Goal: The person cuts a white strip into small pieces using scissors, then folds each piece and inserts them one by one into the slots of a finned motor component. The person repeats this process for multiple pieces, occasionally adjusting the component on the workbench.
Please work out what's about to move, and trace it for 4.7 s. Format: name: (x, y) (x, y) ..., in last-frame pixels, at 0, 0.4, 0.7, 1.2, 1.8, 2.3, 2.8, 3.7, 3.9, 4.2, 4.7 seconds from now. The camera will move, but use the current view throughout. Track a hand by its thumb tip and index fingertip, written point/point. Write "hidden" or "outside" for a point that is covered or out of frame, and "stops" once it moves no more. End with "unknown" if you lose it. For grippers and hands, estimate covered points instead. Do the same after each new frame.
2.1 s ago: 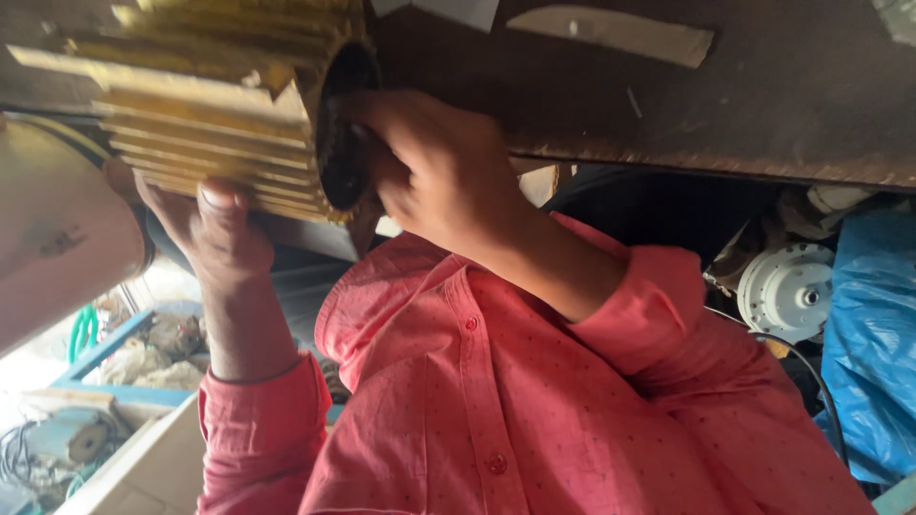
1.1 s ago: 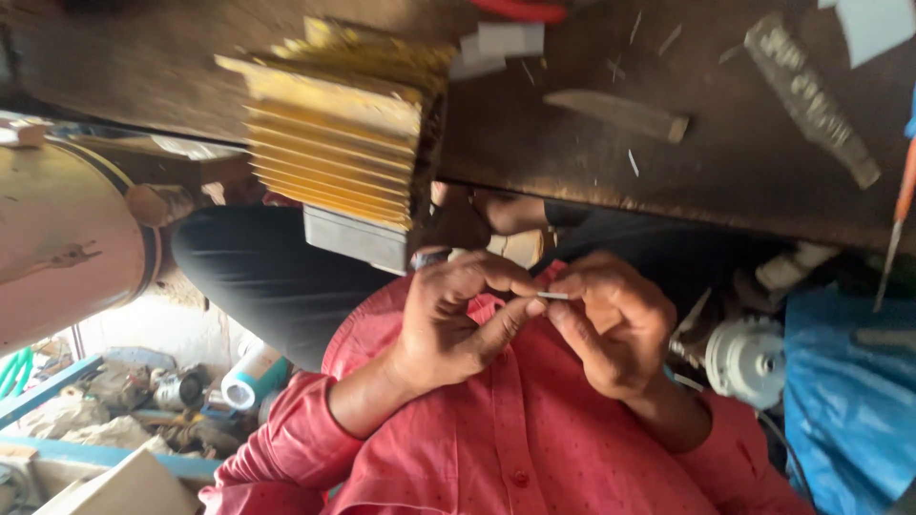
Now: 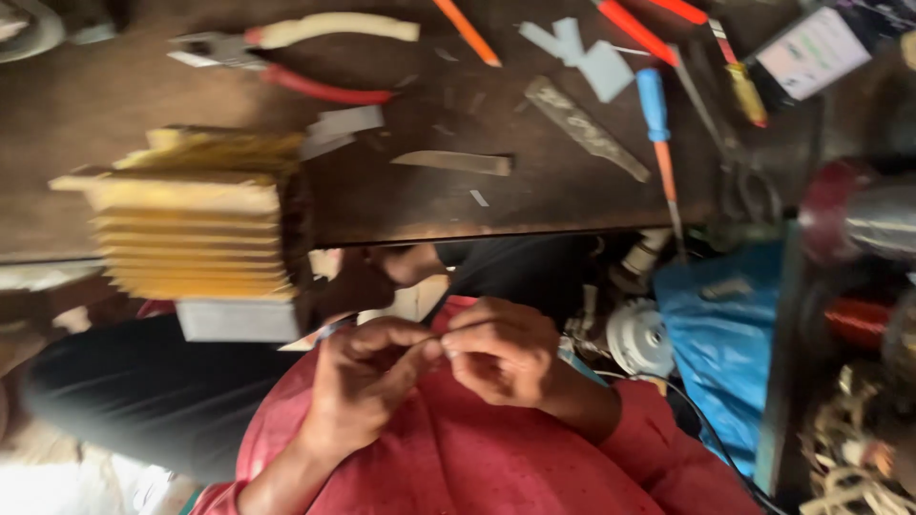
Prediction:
curved metal knife blade: (455, 162) (455, 162) (455, 162) (455, 162) (455, 162) (439, 169) (473, 177) (461, 171) (465, 175) (456, 190) (459, 192)
small white insulation strip: (441, 343) (441, 351) (444, 370) (464, 382) (432, 206) (421, 205) (426, 208) stops
left hand: (431, 350)/(435, 350) (434, 360)/(429, 351) (434, 373)/(425, 358) (463, 386)/(447, 372) (417, 213)/(426, 194) (445, 253)/(441, 200) (456, 252)/(448, 212) (451, 254)/(445, 206) (451, 256)/(443, 208) (457, 256)/(445, 208) (457, 246)/(444, 202)
right hand: (452, 340)/(449, 333) (451, 351)/(449, 343) (454, 368)/(452, 353) (465, 372)/(474, 363) (465, 179)/(467, 137) (468, 162)/(463, 154) (464, 181)/(470, 174) (450, 179)/(460, 165) (465, 177)/(469, 173) (482, 184)/(472, 184) (486, 181)/(475, 186)

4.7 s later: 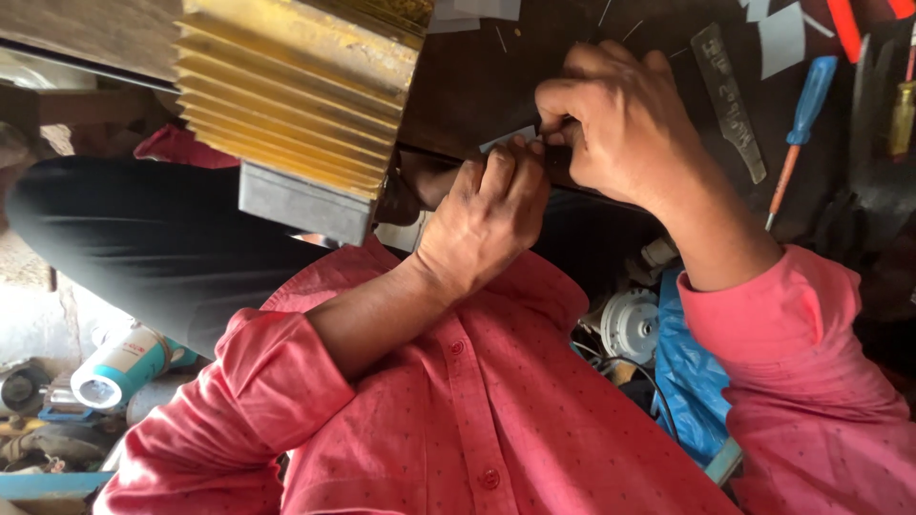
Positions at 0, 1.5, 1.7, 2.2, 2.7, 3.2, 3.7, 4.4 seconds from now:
curved metal knife blade: (552, 133) (608, 103) (608, 103) (608, 103) (608, 103) (608, 103) (608, 103) (587, 100)
small white insulation strip: (508, 139) (511, 248) (511, 262) (505, 258) (538, 271) (554, 307) (539, 159) (516, 120)
left hand: (523, 190)/(530, 139) (477, 253)/(496, 242) (490, 267)/(499, 257) (483, 250)/(491, 249) (520, 279)/(521, 267) (547, 317)/(544, 296) (524, 167)/(540, 141) (514, 187)/(528, 127)
right hand: (576, 130)/(564, 131) (528, 261)/(533, 254) (525, 275)/(535, 272) (525, 257)/(535, 251) (546, 273)/(558, 265) (559, 306)/(580, 298) (565, 162)/(577, 138) (599, 99)/(593, 91)

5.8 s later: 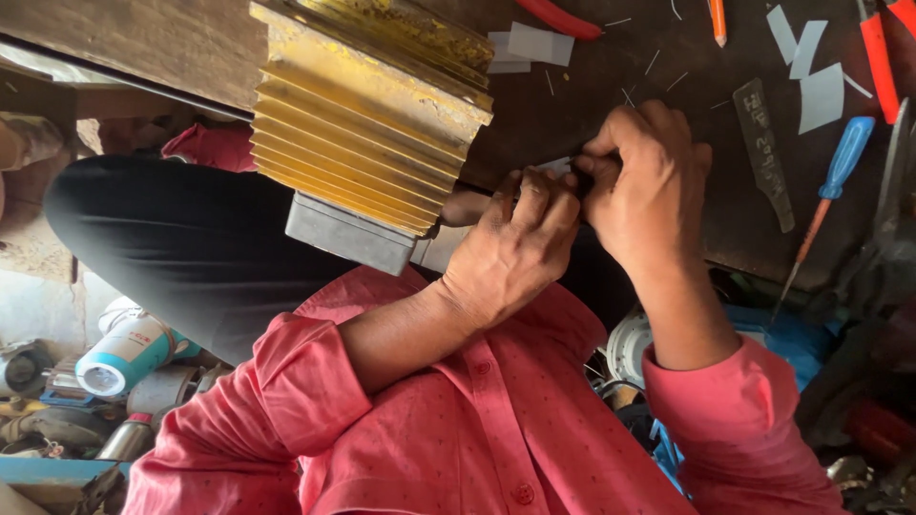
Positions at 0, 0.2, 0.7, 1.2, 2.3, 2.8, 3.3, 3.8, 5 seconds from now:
curved metal knife blade: (584, 156) (587, 155) (587, 159) (589, 166) (631, 191) stops
small white insulation strip: (552, 167) (551, 165) (549, 162) (542, 163) (533, 261) (508, 305) (460, 310) hidden hidden
left hand: (556, 237)/(568, 178) (552, 236)/(565, 188) (545, 228)/(563, 176) (536, 223)/(558, 173) (510, 274)/(504, 265) (483, 311)/(478, 305) (439, 319)/(446, 322) (412, 335)/(414, 317) (196, 94)/(198, 42)
right hand: (594, 155)/(600, 159) (592, 152)/(598, 152) (598, 158)/(603, 152) (586, 159)/(590, 155) (556, 268)/(563, 247) (543, 308)/(541, 310) (473, 317)/(476, 303) (461, 332)/(455, 316) (416, 170)/(410, 152)

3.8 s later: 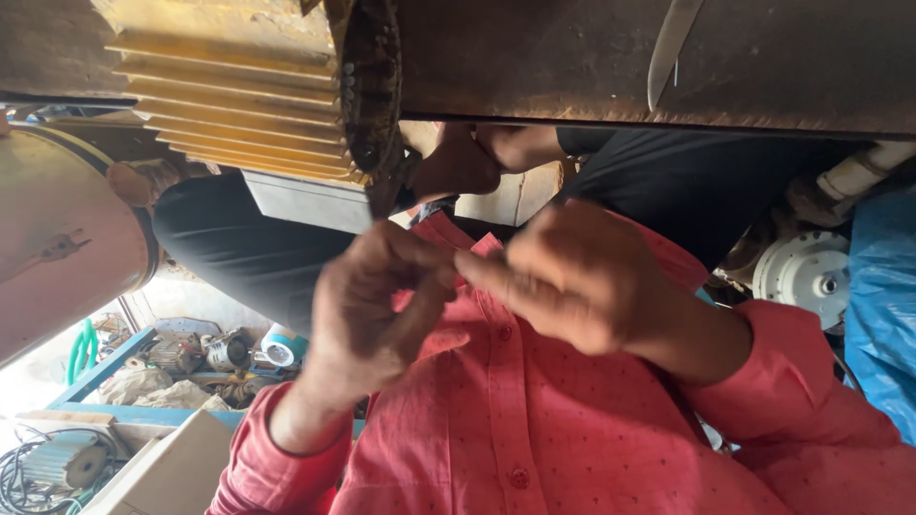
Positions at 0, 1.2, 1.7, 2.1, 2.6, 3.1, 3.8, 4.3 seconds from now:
yellow finned motor housing: (258, 93) (258, 93) (224, 102) (223, 89) (388, 42) outside outside outside
left hand: (439, 288)/(433, 268) (134, 75)/(139, 24) unknown
right hand: (488, 279)/(465, 260) (396, 98)/(376, 76) (431, 102)/(406, 75) (397, 79)/(399, 54) (558, 66)/(601, 56) outside outside outside

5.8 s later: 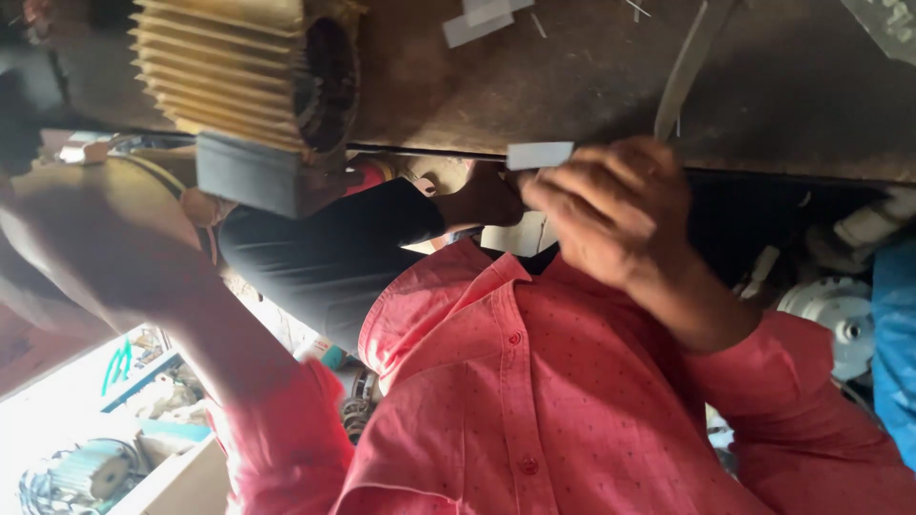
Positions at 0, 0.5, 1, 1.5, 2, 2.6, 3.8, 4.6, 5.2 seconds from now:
small white insulation strip: (540, 154) hidden hidden hidden hidden hidden (640, 170) (594, 229) (597, 238)
left hand: (67, 145)/(80, 128) (505, 121)/(508, 120) (401, 101)/(407, 103) unknown
right hand: (524, 193)/(525, 183) (539, 135)/(537, 133) (562, 87)/(585, 99) (440, 251)/(435, 234) (500, 152)/(495, 136) (522, 171)/(516, 157) (631, 187)/(641, 149) (606, 212)/(611, 204) (607, 216)/(610, 211)

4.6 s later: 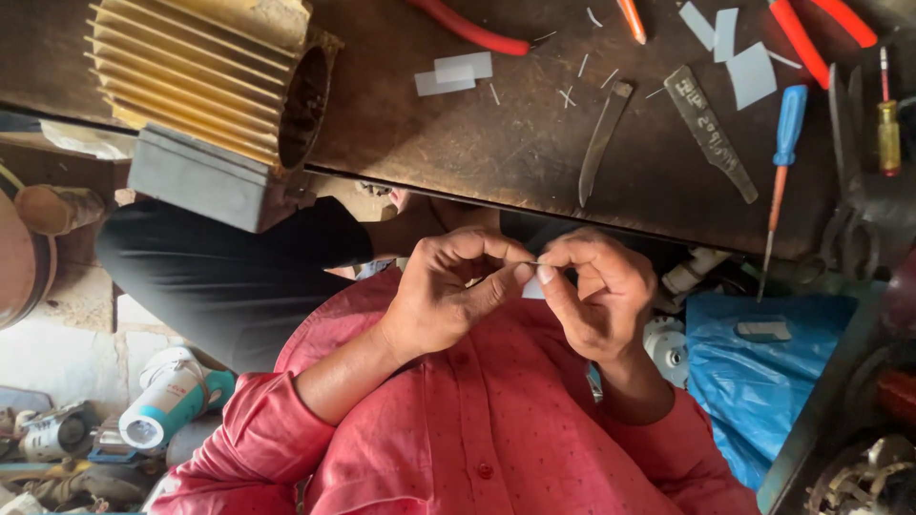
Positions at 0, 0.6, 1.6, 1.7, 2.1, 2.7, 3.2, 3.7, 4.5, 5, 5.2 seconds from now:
curved metal knife blade: (603, 140) (603, 140) (603, 140) (603, 140) (603, 140) (587, 184) (540, 147) (522, 161) (515, 153) (520, 165) (522, 156)
small white insulation strip: (534, 282) (534, 291) (544, 345) (544, 348) (547, 308) (486, 156) (473, 161) stops
left hand: (518, 275)/(528, 268) (519, 278)/(529, 275) (546, 355)/(534, 340) (546, 359)/(535, 344) (537, 313)/(535, 303) (477, 196)/(485, 154) (481, 215)/(500, 164) (485, 217)/(497, 171) (484, 217)/(496, 168) (486, 214)/(496, 175) (485, 208)/(493, 162)
right hand: (544, 267)/(550, 260) (541, 270)/(547, 266) (551, 345)/(558, 333) (550, 349)/(558, 337) (558, 306)/(563, 298) (610, 173)/(588, 173) (541, 144)/(538, 144) (520, 156)/(528, 157) (526, 151)/(529, 148) stops

